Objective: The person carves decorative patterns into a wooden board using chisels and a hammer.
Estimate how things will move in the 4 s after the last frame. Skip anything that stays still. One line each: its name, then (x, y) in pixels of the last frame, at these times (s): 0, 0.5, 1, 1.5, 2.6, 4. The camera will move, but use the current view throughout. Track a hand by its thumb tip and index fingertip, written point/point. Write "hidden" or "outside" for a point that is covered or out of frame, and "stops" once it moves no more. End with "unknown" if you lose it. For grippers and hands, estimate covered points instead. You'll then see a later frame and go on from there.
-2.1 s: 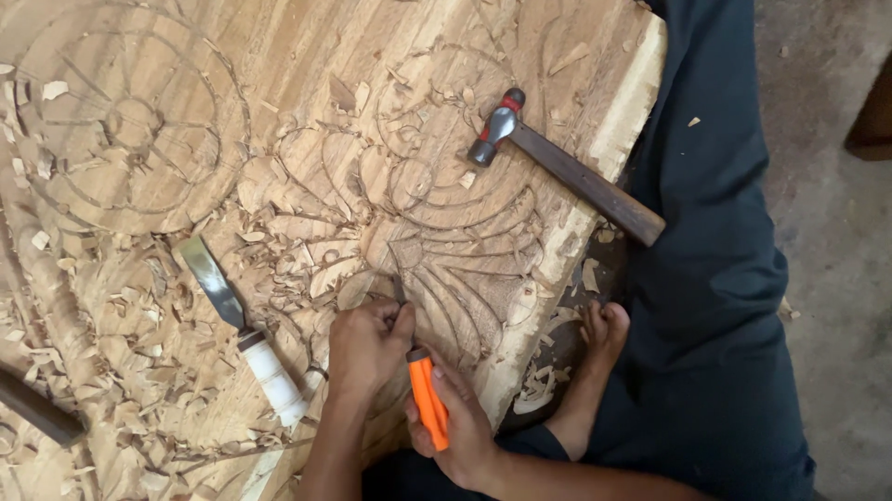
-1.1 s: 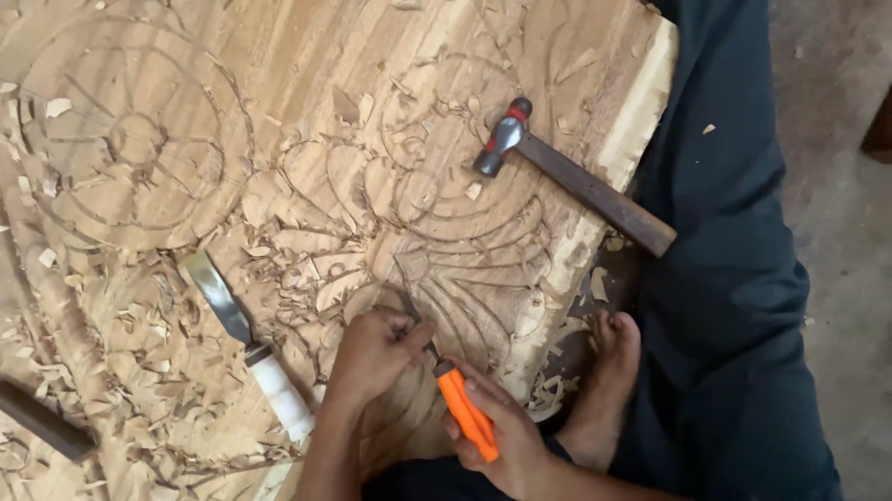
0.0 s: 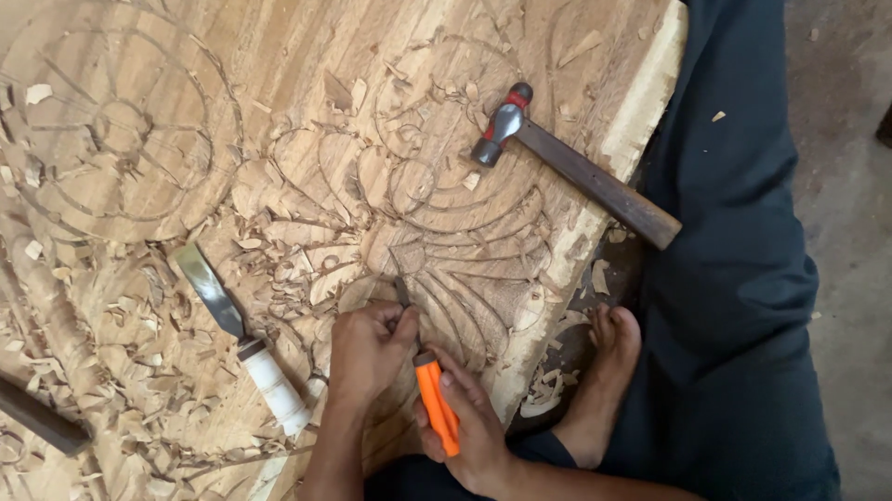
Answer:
left hand: (413, 313)/(403, 331) (402, 302)/(398, 319) (412, 318)/(398, 342) (411, 311)/(402, 330) (411, 320)/(403, 337) (369, 313)/(372, 323)
right hand: (449, 376)/(428, 348) (428, 376)/(411, 344) (442, 385)/(427, 352) (442, 374)/(422, 344) (438, 389)/(421, 354) (436, 378)/(429, 334)

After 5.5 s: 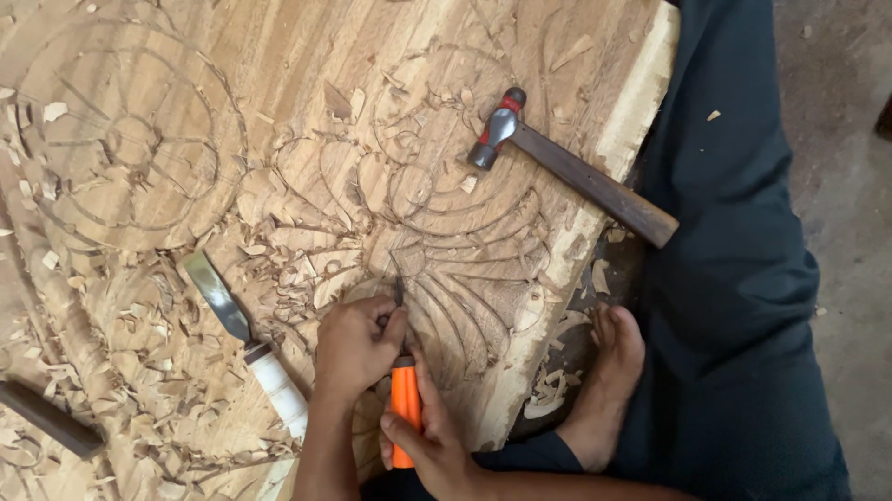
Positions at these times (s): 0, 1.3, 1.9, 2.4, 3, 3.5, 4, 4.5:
orange-handled chisel: (403, 373) (493, 294) (481, 272) (464, 265) (472, 355) (462, 349) (455, 348) (449, 345)
left hand: (400, 314)/(398, 326) (451, 282)/(474, 282) (445, 271)/(468, 273) (430, 271)/(460, 268) (443, 304)/(454, 298) (440, 297)/(425, 315) (433, 291)/(426, 316) (416, 291)/(421, 307)
right hand: (388, 423)/(416, 346) (524, 329)/(497, 286) (516, 305)/(473, 278) (503, 295)/(451, 277) (507, 366)/(479, 342) (488, 362)/(464, 337) (478, 361)/(459, 333) (478, 362)/(456, 329)

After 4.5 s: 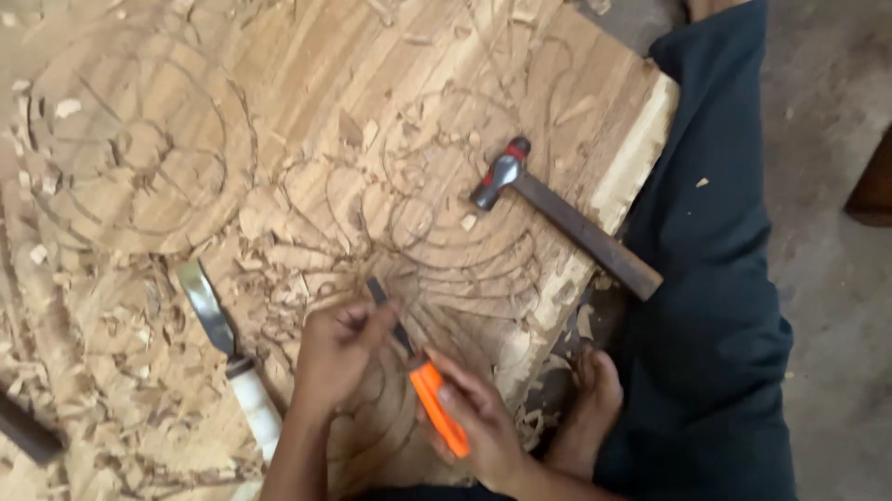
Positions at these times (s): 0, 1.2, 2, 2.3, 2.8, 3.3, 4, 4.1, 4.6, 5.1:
orange-handled chisel: (420, 367) (426, 366) (437, 369) (437, 366) (395, 312) (445, 359) (444, 351) (445, 351) (426, 356) (566, 307)
left hand: (392, 309)/(395, 325) (407, 313)/(404, 329) (416, 323)/(404, 344) (413, 316)/(407, 332) (357, 262)/(368, 274) (421, 310)/(412, 336) (413, 300)/(418, 315) (415, 300)/(417, 316) (403, 294)/(405, 310) (317, 271)/(336, 278)
right hand: (447, 388)/(428, 352) (450, 386)/(433, 353) (461, 383)/(442, 354) (458, 382)/(442, 351) (424, 346)/(413, 308) (471, 375)/(452, 347) (469, 364)/(449, 336) (470, 364)/(450, 336) (449, 372)/(433, 340) (593, 342)/(579, 293)

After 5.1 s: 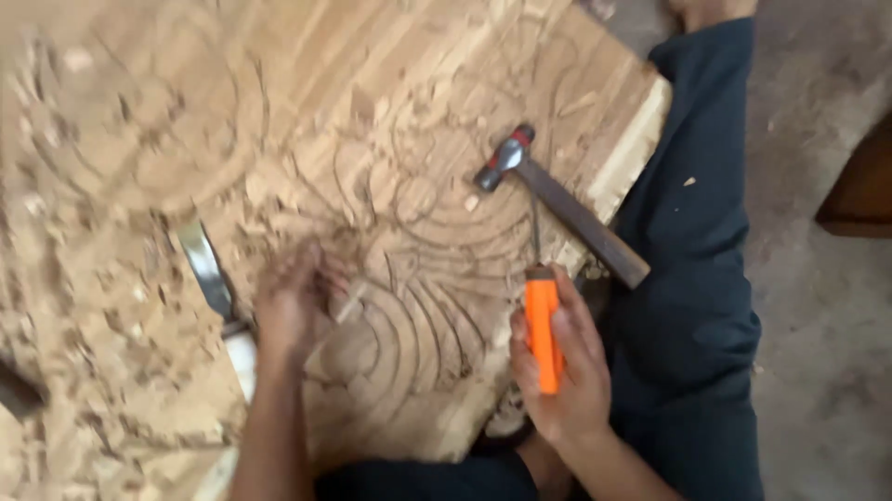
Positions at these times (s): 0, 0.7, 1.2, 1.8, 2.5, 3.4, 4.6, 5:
orange-handled chisel: (541, 285) (432, 329) (408, 324) (473, 316) (471, 289) (350, 148) stops
left hand: (310, 247)/(327, 256) (412, 293)/(412, 318) (395, 278)/(400, 299) (382, 294)/(391, 234) (415, 300)/(415, 244) (362, 128)/(342, 108) (350, 126)/(338, 107) (353, 127)/(335, 101)
right hand: (564, 315)/(553, 275) (453, 350)/(441, 316) (422, 339)/(413, 307) (465, 353)/(479, 298) (480, 340)/(487, 277) (378, 217)/(384, 206) (379, 224)/(387, 221) (372, 218)/(380, 210)

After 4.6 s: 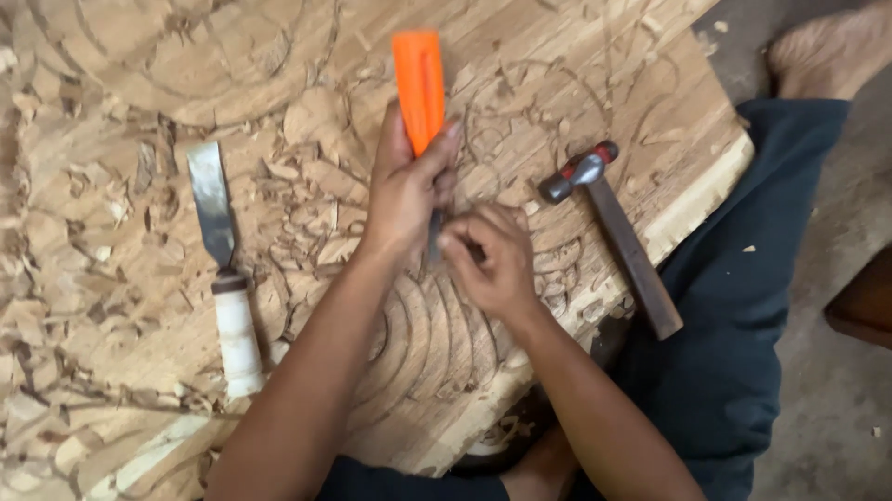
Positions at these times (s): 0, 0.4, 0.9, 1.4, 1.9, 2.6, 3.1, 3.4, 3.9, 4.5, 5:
orange-handled chisel: (426, 150) (437, 153) (420, 149) (426, 161) (416, 154) (424, 163) (427, 169) (432, 164) (404, 135) (414, 210) (359, 315)
left hand: (452, 132)/(439, 105) (463, 137)/(450, 103) (444, 128)/(431, 104) (445, 137)/(432, 117) (438, 131)/(425, 109) (446, 145)/(436, 124) (450, 152)/(442, 131) (458, 151)/(448, 124) (442, 122)/(435, 94) (464, 216)/(446, 202) (409, 326)/(392, 271)
right hand: (440, 240)/(448, 238) (437, 233)/(448, 227) (432, 236)/(445, 233) (437, 247)/(444, 242) (434, 239)/(444, 235) (435, 248)/(444, 241) (437, 256)/(446, 247) (439, 252)/(446, 242) (460, 250)/(459, 254) (465, 323)/(439, 316) (492, 326)/(462, 324)

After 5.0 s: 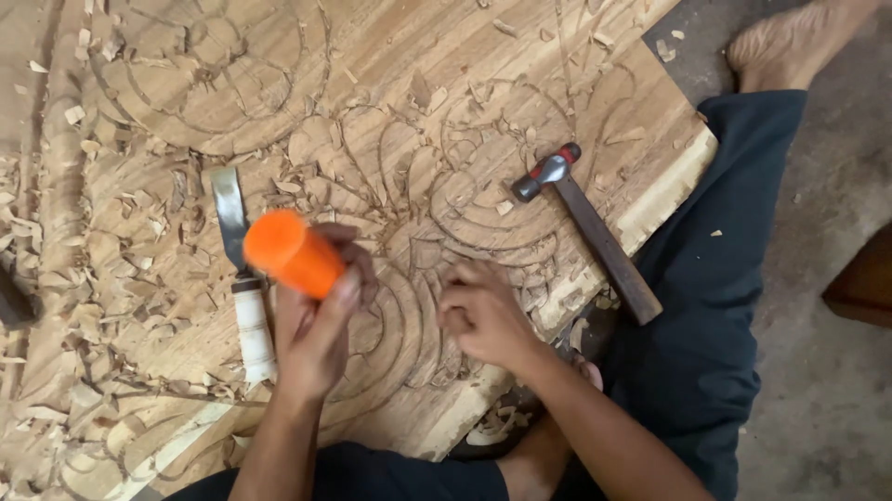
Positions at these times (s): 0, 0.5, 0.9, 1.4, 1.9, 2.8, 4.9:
orange-handled chisel: (323, 276) (465, 213) (459, 228) (464, 241) (305, 336) (472, 293) (479, 267)
left hand: (363, 282)/(352, 242) (500, 225)/(495, 202) (489, 249)/(485, 224) (493, 261)/(502, 232) (347, 332)/(328, 314) (388, 413)/(371, 409) unknown
right hand: (468, 312)/(441, 311) (499, 282)/(482, 279) (535, 261)/(518, 262) (468, 195)/(469, 127) (426, 393)/(419, 329) (459, 339)/(487, 297) (464, 313)/(491, 283)

